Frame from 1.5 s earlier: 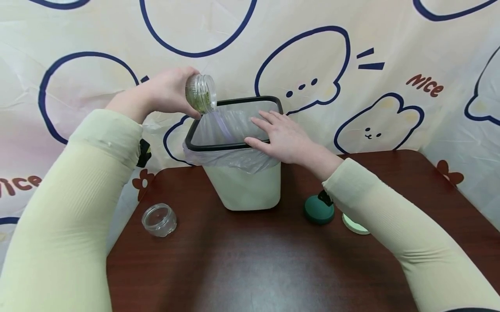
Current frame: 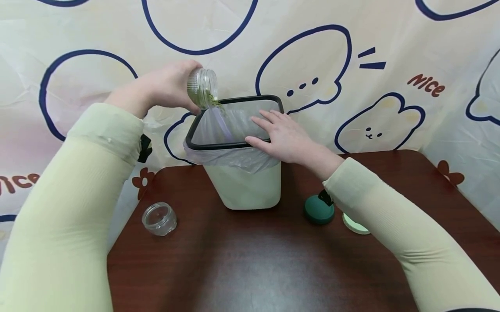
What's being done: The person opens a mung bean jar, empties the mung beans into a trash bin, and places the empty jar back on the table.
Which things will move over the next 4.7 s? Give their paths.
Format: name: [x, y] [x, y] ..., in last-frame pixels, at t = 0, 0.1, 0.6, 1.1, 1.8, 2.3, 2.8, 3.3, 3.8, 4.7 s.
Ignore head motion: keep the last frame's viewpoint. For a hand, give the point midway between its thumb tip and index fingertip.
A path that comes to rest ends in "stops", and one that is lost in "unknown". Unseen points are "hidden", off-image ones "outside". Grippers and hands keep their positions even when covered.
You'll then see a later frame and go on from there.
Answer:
clear ribbed mung bean jar: [202, 88] [202, 84] [202, 89] [204, 93] [202, 86] [212, 95] [208, 95] [206, 92] [208, 98] hidden
left hand: [198, 91] [198, 91] [197, 92] [200, 96] [199, 91] [207, 99] [203, 96] [203, 96] [204, 100] unknown

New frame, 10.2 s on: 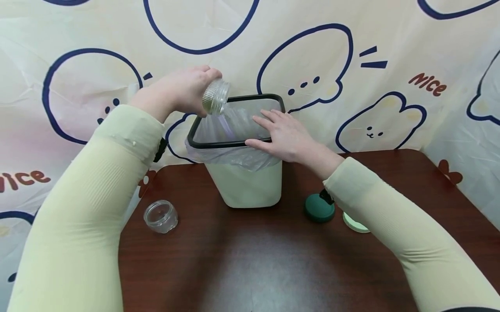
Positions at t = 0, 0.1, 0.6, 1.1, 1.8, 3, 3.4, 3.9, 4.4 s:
left hand: [208, 96] [208, 96] [211, 95] [211, 99] [209, 96] [208, 88] [208, 88] [212, 82] [215, 83]

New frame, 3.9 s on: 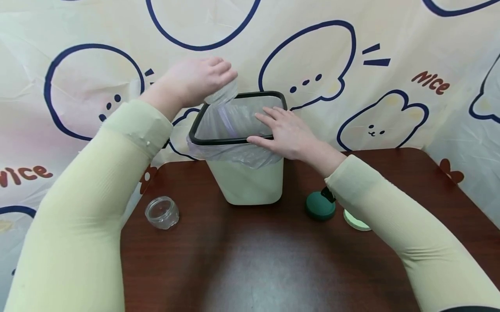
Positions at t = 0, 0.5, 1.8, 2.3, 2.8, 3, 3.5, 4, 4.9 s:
clear ribbed mung bean jar: [220, 89] [220, 93] [219, 85] [219, 88] [214, 77] [211, 79] [198, 80] [177, 81] [161, 135]
left hand: [214, 78] [216, 80] [215, 68] [215, 73] [209, 75] [205, 77] [198, 83] [177, 76] [161, 124]

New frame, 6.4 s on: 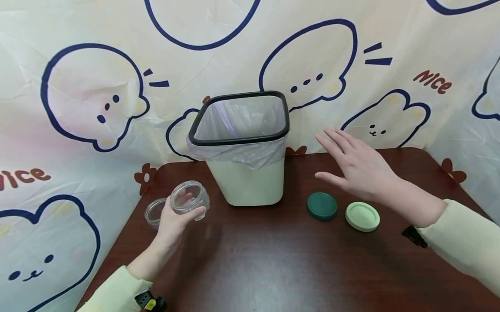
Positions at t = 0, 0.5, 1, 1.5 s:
clear ribbed mung bean jar: [190, 201] [196, 211] [197, 215] hidden
left hand: [190, 198] [195, 210] [196, 215] unknown
right hand: [312, 156] [323, 168] [329, 178] unknown

